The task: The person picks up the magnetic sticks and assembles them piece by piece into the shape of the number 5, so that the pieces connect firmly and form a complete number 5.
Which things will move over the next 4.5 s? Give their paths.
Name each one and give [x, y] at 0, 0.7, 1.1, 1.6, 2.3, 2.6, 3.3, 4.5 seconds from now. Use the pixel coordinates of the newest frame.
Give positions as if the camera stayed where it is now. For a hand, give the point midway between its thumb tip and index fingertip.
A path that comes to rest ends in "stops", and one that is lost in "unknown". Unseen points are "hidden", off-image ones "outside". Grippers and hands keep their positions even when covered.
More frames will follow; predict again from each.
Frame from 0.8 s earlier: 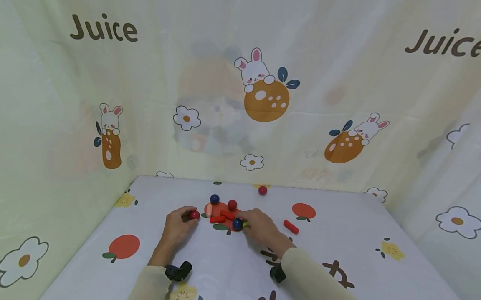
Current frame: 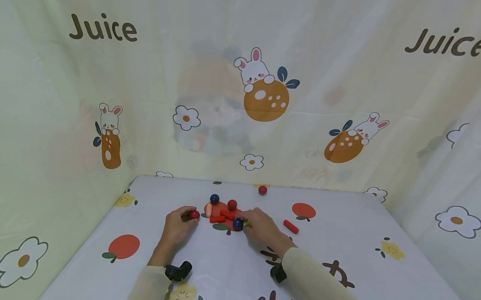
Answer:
right hand: [248, 221] [249, 222] [250, 222] [251, 220] [261, 212] [269, 210] [285, 211] [297, 217]

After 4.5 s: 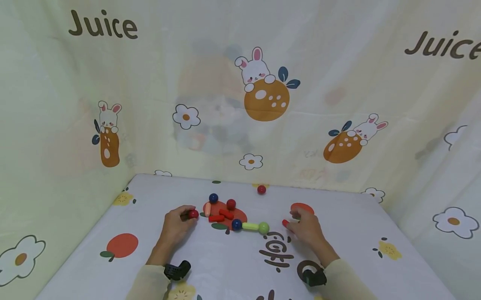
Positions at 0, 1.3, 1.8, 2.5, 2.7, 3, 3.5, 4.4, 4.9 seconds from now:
red magnetic stick: [288, 224] [288, 225] [288, 224] [286, 224] [286, 224] [283, 225] [281, 225] [279, 226] [269, 227]
right hand: [296, 217] [296, 224] [295, 223] [294, 223] [293, 223] [290, 223] [288, 222] [286, 223] [277, 224]

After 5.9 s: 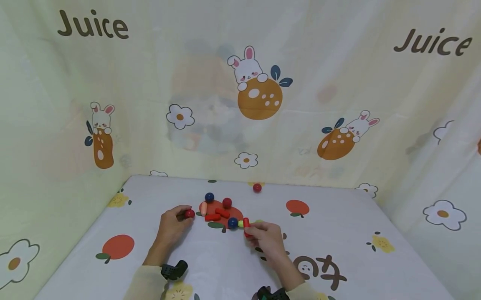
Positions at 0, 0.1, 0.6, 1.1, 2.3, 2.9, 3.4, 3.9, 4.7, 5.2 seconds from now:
red magnetic stick: [247, 227] [245, 228] [237, 230] [234, 235] stops
right hand: [254, 224] [252, 224] [244, 227] [242, 230] [242, 232] [248, 227] [244, 223] [242, 226] [243, 225] [250, 223]

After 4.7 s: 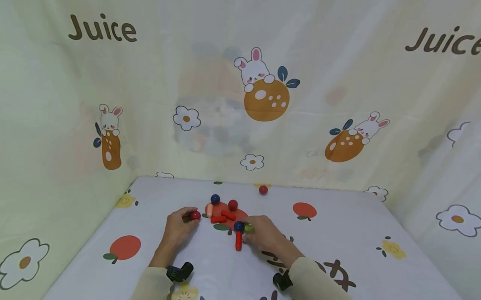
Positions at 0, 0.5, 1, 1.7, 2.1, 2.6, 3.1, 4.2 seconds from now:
red magnetic ball: [195, 215] [195, 215] [195, 215] [199, 215] [205, 219] [224, 235] [231, 243] [239, 250]
left hand: [207, 212] [208, 213] [208, 212] [211, 213] [217, 216] [235, 234] [242, 241] [251, 249]
right hand: [250, 228] [256, 225] [259, 223] [261, 226] stops

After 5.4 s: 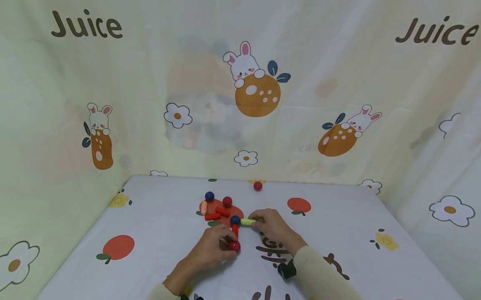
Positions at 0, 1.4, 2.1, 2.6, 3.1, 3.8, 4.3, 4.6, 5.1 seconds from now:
left hand: [245, 245] [245, 244] [233, 228] [222, 220] [216, 215] [219, 216] stops

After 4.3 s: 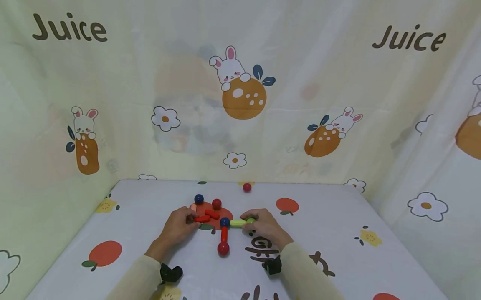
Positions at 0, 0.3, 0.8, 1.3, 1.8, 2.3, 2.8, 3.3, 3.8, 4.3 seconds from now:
red magnetic stick: [201, 219] [201, 219] [202, 221] [205, 224] [213, 225] [223, 229] [231, 237] [235, 243] [238, 246] [237, 247]
left hand: [209, 218] [210, 218] [209, 219] [212, 224] [221, 225] [231, 229] [238, 236] [242, 241] [244, 244] [244, 245]

